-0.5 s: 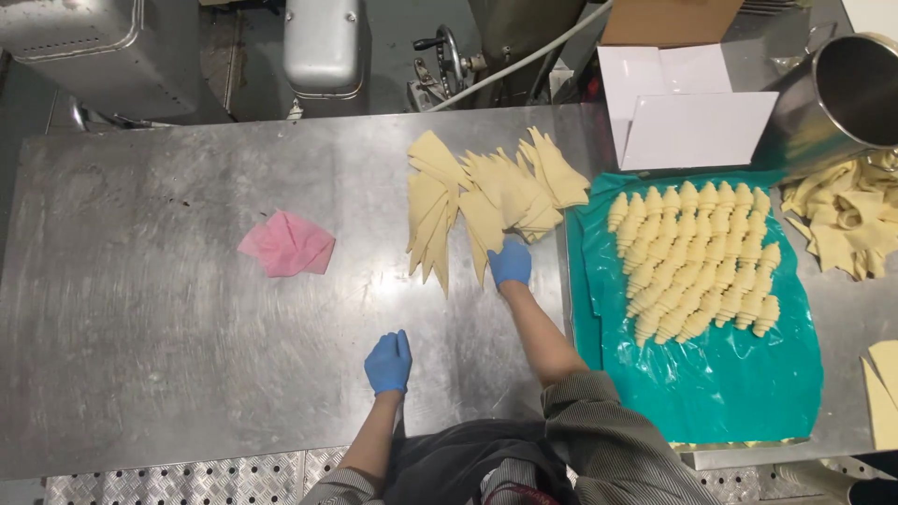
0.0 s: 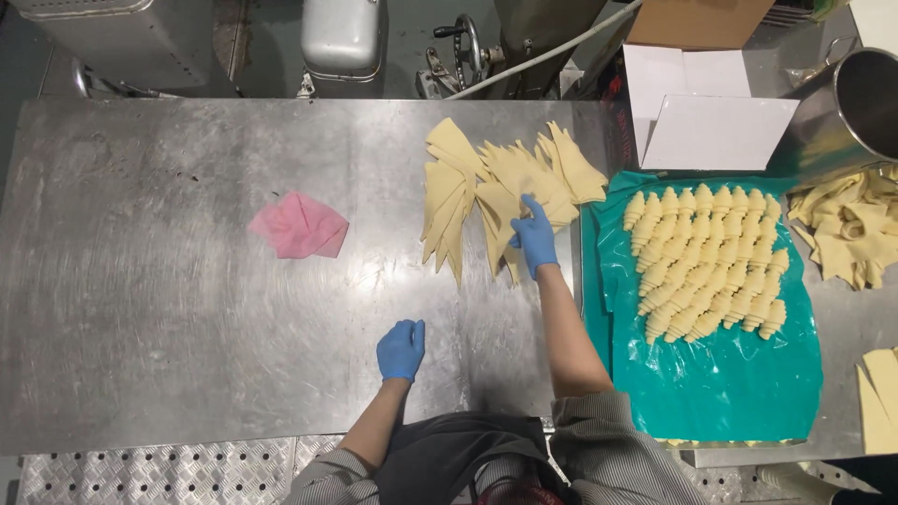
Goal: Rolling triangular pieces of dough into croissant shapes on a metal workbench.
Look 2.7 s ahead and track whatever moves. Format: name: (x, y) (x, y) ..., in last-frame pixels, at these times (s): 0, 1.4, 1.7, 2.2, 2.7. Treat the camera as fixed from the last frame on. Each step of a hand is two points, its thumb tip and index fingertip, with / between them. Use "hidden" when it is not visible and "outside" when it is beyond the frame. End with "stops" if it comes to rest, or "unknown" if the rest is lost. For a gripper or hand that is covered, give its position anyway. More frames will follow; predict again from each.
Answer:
triangular piece of dough: (532, 187) (445, 365) (424, 338) (419, 320) (416, 318)
left hand: (418, 324)/(411, 338) (455, 379)/(456, 366) (442, 372)/(447, 368) (447, 379)/(449, 375) (445, 375)/(447, 379)
right hand: (513, 223)/(520, 200) (430, 349)/(422, 350) (405, 297)/(399, 305) (381, 242)/(382, 251) (381, 232)/(378, 242)

